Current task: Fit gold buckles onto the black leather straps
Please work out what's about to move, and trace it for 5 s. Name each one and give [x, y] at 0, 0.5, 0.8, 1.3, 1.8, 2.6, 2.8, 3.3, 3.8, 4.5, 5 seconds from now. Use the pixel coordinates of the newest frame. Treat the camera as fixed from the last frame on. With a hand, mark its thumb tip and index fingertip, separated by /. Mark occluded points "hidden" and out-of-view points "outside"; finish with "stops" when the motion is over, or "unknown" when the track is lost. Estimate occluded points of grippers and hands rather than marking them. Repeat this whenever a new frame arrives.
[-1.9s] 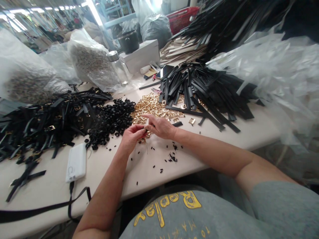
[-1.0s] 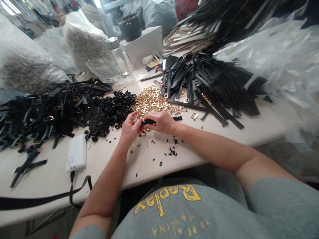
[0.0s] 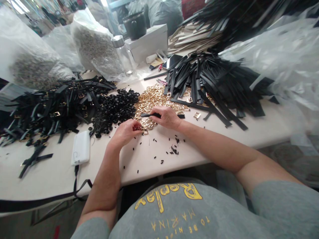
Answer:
black leather strap: [157, 116] [157, 114] [156, 114] [156, 117] [155, 117] [150, 121] [149, 123] [148, 121] [149, 118] [148, 118] [144, 117]
gold square buckle: [139, 127] [138, 117] [137, 115] [139, 116] [145, 116] [145, 120] [145, 122] [146, 119] stops
left hand: [141, 132]/[141, 129] [138, 119]/[138, 118] [135, 116]/[135, 115] [139, 116]/[138, 114] [142, 115]/[142, 113] [144, 120]/[143, 117] [144, 121]/[144, 118] [147, 121]/[143, 119] [147, 120]/[144, 120] [144, 116]/[141, 116] [148, 118]/[144, 118]
right hand: [151, 116]/[152, 117] [151, 116]/[152, 116] [151, 115]/[152, 115] [149, 119]/[150, 120] [149, 118]/[149, 118] [148, 123]/[147, 126] [150, 126]/[148, 128] [145, 123]/[149, 127] [148, 122]/[152, 126] [152, 120]/[154, 123] [148, 120]/[151, 123]

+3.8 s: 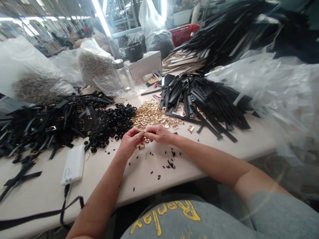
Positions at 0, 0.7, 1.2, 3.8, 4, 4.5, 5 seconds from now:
black leather strap: [146, 131] [144, 132] [141, 131] [143, 123] [140, 133] [141, 129] [144, 124]
left hand: [144, 134]/[141, 134] [141, 130]/[137, 130] [144, 132]/[140, 131] [150, 132]/[151, 125] [147, 139]/[151, 136] [135, 132]/[134, 130] [115, 142]/[115, 142]
right hand: [144, 136]/[149, 139] [149, 134]/[150, 137] [144, 133]/[148, 137] [148, 130]/[147, 131] [145, 139]/[144, 140] [145, 134]/[149, 135] [146, 129]/[150, 131]

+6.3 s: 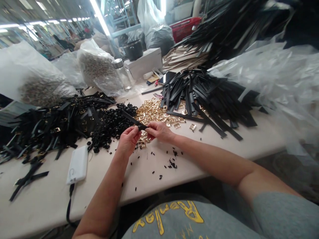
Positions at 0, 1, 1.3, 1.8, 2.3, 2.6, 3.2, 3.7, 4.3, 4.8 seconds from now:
black leather strap: [141, 125] [146, 134] [146, 136] [142, 127] [144, 127] stops
left hand: [139, 128]/[137, 129] [144, 136]/[143, 134] [150, 140]/[145, 141] [143, 132]/[142, 130] [142, 130]/[139, 130] [141, 129]/[139, 130] [145, 131]/[143, 131] [142, 129]/[140, 129] [141, 129]/[139, 129] [144, 131]/[142, 130]
right hand: [145, 130]/[147, 132] [149, 137]/[151, 139] [150, 140]/[152, 143] [148, 132]/[150, 135] [148, 131]/[149, 133] [145, 131]/[150, 136] [148, 132]/[152, 136] [145, 134]/[150, 137] stops

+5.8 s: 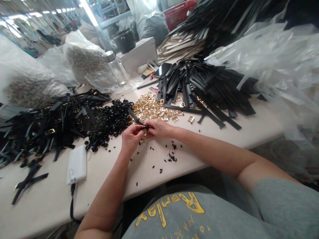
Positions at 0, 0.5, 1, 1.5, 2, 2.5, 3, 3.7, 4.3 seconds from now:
black leather strap: [143, 126] [140, 122] [138, 123] [137, 123] [103, 125] [8, 165] [22, 161] [38, 157] [38, 157]
black leather strap: [183, 110] [183, 110] [183, 110] [183, 110] [183, 110] [183, 110] [183, 108] [152, 124] [151, 128]
left hand: [145, 130]/[144, 127] [137, 123]/[138, 125] [139, 124]/[136, 125] [141, 125]/[140, 126] [107, 119]/[107, 123] [7, 155]/[16, 148] [129, 123]/[129, 120] [142, 127]/[138, 120] [138, 127]/[135, 121]
right hand: [150, 131]/[147, 133] [143, 125]/[146, 128] [146, 125]/[147, 128] [143, 127]/[146, 130] [150, 118]/[152, 119] [150, 120]/[151, 122] [171, 107]/[166, 103] [149, 122]/[148, 123] [144, 132]/[145, 130]

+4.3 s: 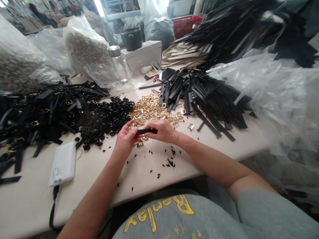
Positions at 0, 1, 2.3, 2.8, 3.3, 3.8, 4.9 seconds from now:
black leather strap: [151, 131] [152, 132] [150, 133] [151, 131] [151, 131] [150, 132] [155, 126]
left hand: [139, 128]/[134, 121] [143, 132]/[143, 129] [142, 131]/[139, 134] [141, 129]/[140, 133] [143, 132]/[139, 135] [136, 128]/[136, 133] [132, 123]/[130, 126]
right hand: [144, 135]/[144, 132] [145, 132]/[147, 133] [144, 136]/[144, 129] [144, 134]/[143, 130] [144, 134]/[144, 130] [145, 132]/[148, 134] [148, 125]/[148, 127]

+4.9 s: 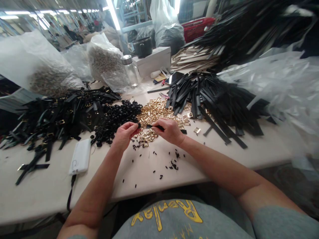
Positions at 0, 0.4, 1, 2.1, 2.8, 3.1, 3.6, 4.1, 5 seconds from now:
black leather strap: [160, 128] [158, 129] [158, 133] [157, 133] [157, 131] [157, 131] [156, 131] [156, 131] [151, 129]
gold square buckle: hidden hidden hidden hidden hidden hidden [137, 132] [139, 131] [141, 126]
small black keeper loop: [139, 124] [147, 128] [148, 132] hidden hidden hidden hidden hidden hidden
left hand: [138, 124]/[137, 128] [147, 127]/[144, 127] [149, 132]/[146, 131] [150, 132]/[147, 134] [122, 127]/[122, 129] [121, 133]/[120, 133] [139, 136]/[137, 137] [141, 132]/[140, 131] [141, 125]/[138, 126]
right hand: [153, 127]/[154, 129] [152, 128]/[153, 130] [151, 132]/[153, 134] [150, 134]/[152, 136] [153, 131]/[156, 133] [153, 131]/[155, 133] [153, 131]/[154, 133] [152, 132]/[153, 133] [150, 130]/[152, 133]

